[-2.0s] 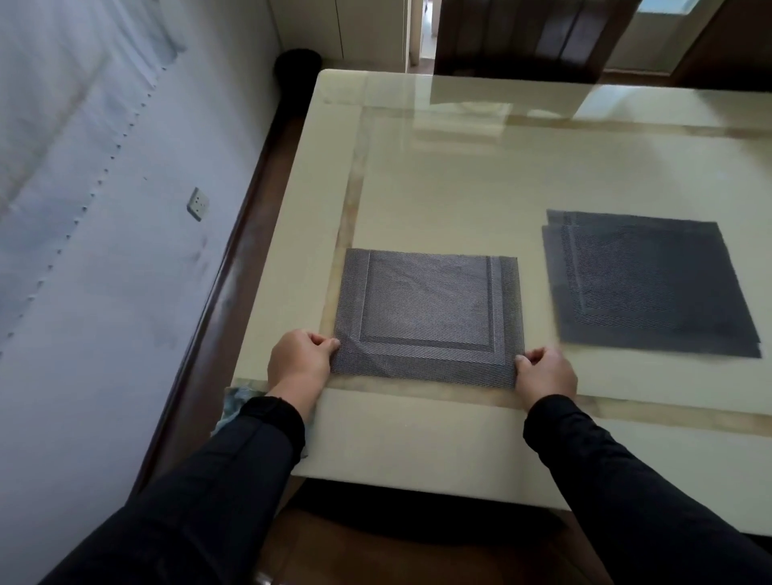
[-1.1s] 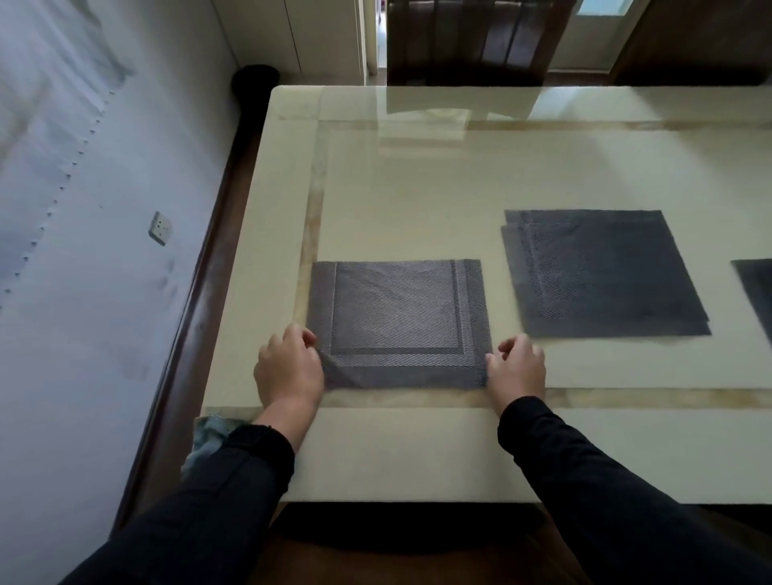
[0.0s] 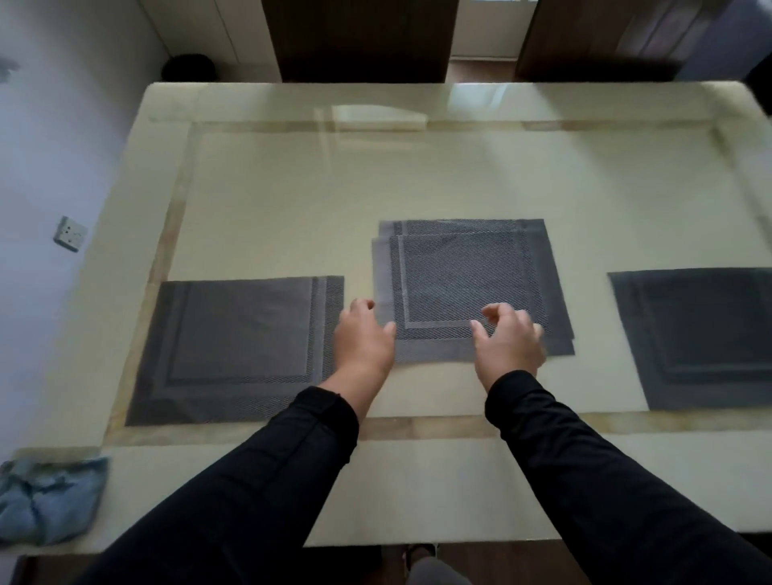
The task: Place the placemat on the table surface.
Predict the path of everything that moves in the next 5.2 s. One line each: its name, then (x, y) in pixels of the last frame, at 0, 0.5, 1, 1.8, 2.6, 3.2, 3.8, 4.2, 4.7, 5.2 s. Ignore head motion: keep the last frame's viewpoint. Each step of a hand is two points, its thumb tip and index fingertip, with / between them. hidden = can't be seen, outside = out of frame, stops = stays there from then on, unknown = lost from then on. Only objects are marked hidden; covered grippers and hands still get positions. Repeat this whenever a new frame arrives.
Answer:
gray woven placemat with dark stain: (470, 293) (471, 292) (424, 283) (92, 398) outside outside (26, 128) (104, 57) (204, 23) (233, 5)
left hand: (390, 319)/(370, 302) (404, 299)/(376, 298) (363, 315)/(353, 312) outside outside outside outside (69, 16)/(75, 18) outside outside
right hand: (476, 318)/(486, 311) (498, 325)/(508, 301) (481, 308)/(496, 290) (207, 380)/(221, 362) (43, 343)/(56, 326) outside/(1, 269) (75, 157)/(93, 150) (128, 93)/(143, 90) (212, 64)/(225, 65) (199, 45)/(205, 47)

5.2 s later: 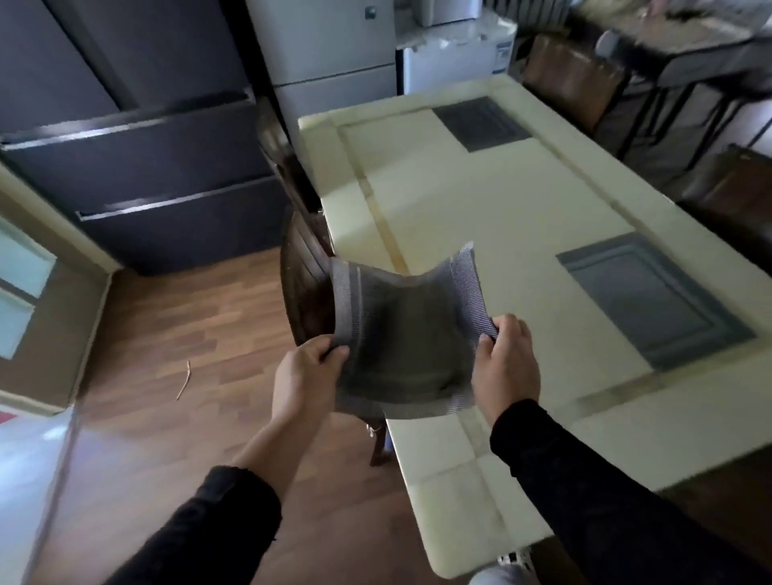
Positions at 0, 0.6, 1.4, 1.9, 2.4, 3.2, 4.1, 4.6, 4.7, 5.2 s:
gray woven placemat with dark stain: (408, 341) (418, 316) (410, 269) (431, 230) (451, 230) (458, 244) (495, 341) (500, 350) stops
left hand: (343, 346)/(348, 349) (352, 305)/(359, 306) (353, 222)/(363, 224) (392, 182)/(399, 183) (418, 184)/(420, 185) (423, 187)/(417, 183) (458, 269)/(454, 273) (458, 275)/(454, 278) stops
right hand: (490, 338)/(493, 326) (494, 327)/(502, 315) (449, 279)/(455, 274) (455, 231)/(460, 228) (460, 232)/(468, 234) (476, 262)/(472, 272) (528, 390)/(525, 401) (522, 412)/(520, 416) (520, 413)/(518, 419) (520, 417)/(521, 424)

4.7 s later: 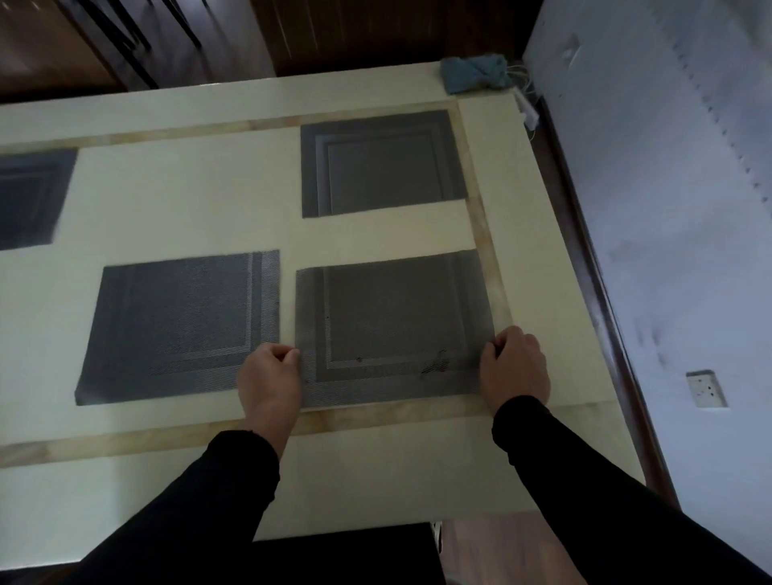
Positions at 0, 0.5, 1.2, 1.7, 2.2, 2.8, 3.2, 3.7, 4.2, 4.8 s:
gray woven placemat with dark stain: (393, 328) (395, 327) (397, 327) (412, 325) (412, 325) (412, 325) (412, 325) (412, 325) hidden hidden
gray woven placemat: (183, 326) (183, 326) (183, 326) (183, 326) (183, 326) (242, 314) (253, 315) (158, 338) (82, 353) (68, 355)
left hand: (291, 348)/(293, 354) (294, 351)/(295, 357) (310, 377)/(314, 371) (265, 385)/(267, 371) (128, 375)/(119, 354) (103, 387)/(82, 390) (85, 384)/(99, 382) outside outside outside
right hand: (492, 343)/(498, 348) (494, 344)/(501, 346) (475, 355)/(489, 345) (401, 363)/(403, 347) (237, 368)/(254, 340) (241, 370)/(266, 351) (247, 349)/(278, 343) (126, 378)/(138, 370) (26, 395)/(32, 396) (5, 396)/(12, 402)

